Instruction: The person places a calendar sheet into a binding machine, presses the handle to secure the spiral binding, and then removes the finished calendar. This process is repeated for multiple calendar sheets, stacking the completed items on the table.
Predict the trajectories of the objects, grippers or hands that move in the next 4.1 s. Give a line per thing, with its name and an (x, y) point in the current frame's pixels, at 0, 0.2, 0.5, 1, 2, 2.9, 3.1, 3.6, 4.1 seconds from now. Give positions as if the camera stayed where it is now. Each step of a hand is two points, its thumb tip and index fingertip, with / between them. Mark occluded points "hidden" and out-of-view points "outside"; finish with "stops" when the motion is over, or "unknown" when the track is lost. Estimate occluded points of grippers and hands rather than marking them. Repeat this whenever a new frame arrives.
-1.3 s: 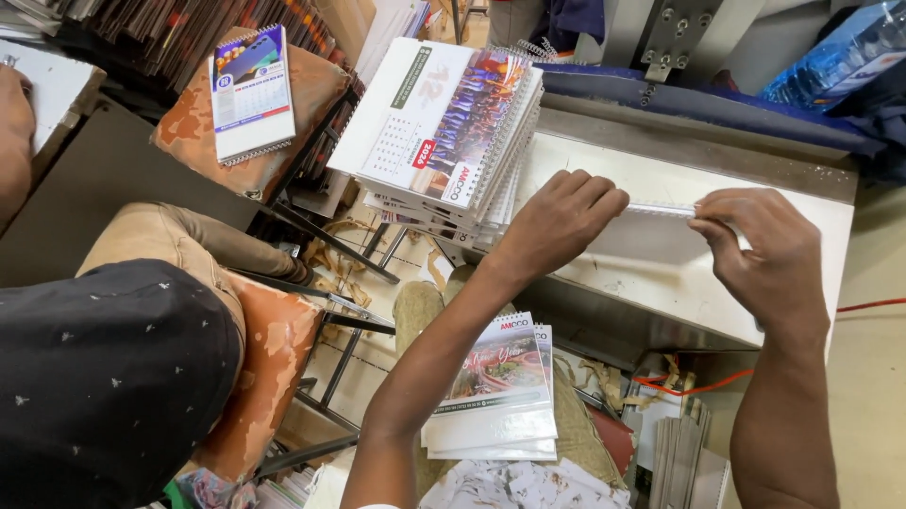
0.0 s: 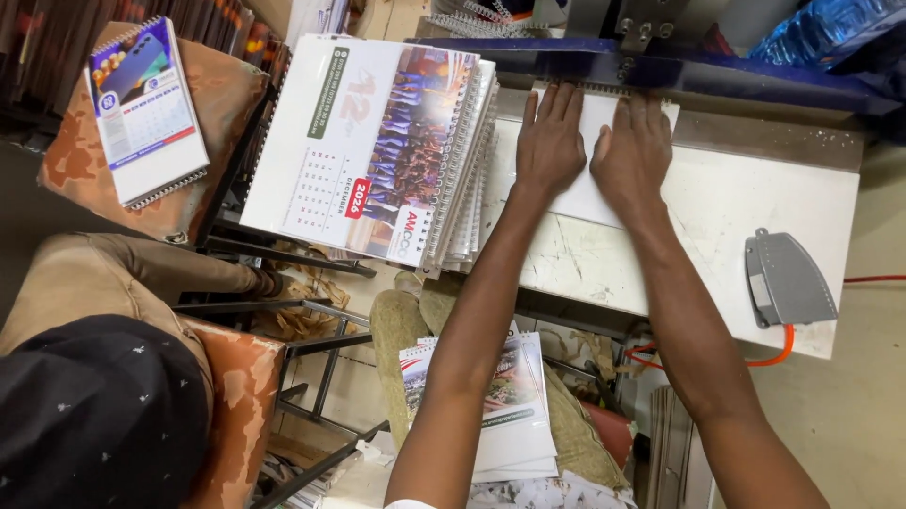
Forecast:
white spiral-bound desk calendar: (595, 156) (589, 168) (589, 170) (628, 196) (669, 201) (639, 257) (629, 243) (598, 198) (605, 157)
left hand: (579, 126)/(579, 88) (579, 135)/(575, 103) (557, 134)/(574, 94) (597, 118)/(611, 110) (572, 195)/(600, 199) (585, 181)/(615, 173) (572, 177)/(593, 168) (553, 140)/(565, 128) (564, 135)/(581, 100)
right hand: (606, 128)/(624, 104) (600, 142)/(619, 116) (619, 132)/(630, 106) (705, 137)/(707, 142) (730, 197)/(739, 211) (729, 201)/(730, 190) (699, 195)/(700, 188) (643, 145)/(642, 152) (650, 101)/(636, 119)

